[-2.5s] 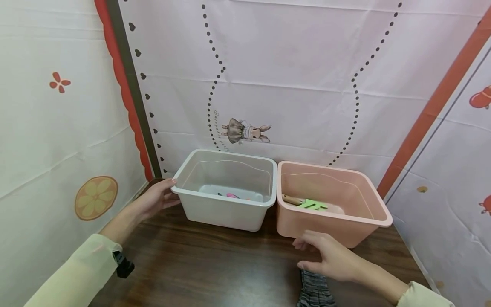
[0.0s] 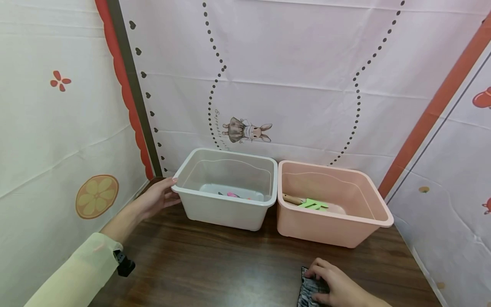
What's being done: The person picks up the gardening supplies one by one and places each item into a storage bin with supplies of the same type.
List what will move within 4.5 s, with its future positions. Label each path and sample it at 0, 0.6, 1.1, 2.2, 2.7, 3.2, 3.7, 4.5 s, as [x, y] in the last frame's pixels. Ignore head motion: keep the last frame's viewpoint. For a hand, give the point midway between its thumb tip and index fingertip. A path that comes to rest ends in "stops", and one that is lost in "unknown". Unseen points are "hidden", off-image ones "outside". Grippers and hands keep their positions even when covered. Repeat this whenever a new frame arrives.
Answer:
gray and black striped gardening glove: [311, 289] [307, 292] [297, 286] [282, 268] [277, 251] [275, 229] [268, 218] [258, 192]
right hand: [304, 290] [301, 282] [291, 270] [278, 252] [274, 236] [275, 214] [268, 202] [260, 180]

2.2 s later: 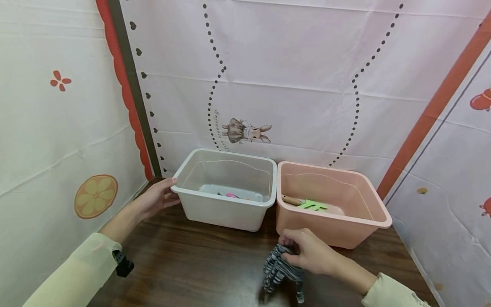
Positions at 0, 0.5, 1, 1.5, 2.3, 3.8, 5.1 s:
gray and black striped gardening glove: [282, 269] [276, 251] [275, 229] [267, 217] [257, 192] [258, 172] [249, 184]
right hand: [277, 253] [273, 237] [274, 214] [267, 202] [259, 180] [263, 162] [253, 174]

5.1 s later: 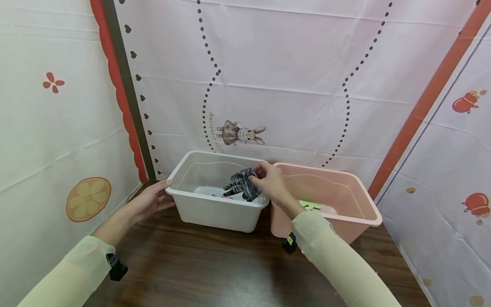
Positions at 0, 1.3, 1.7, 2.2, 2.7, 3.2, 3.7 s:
left hand: [169, 181] [169, 182] [169, 182] [169, 182] [170, 181] [167, 175] [190, 159]
right hand: [248, 175] [244, 184] [243, 185] [239, 182] [237, 181] [238, 180] [252, 183]

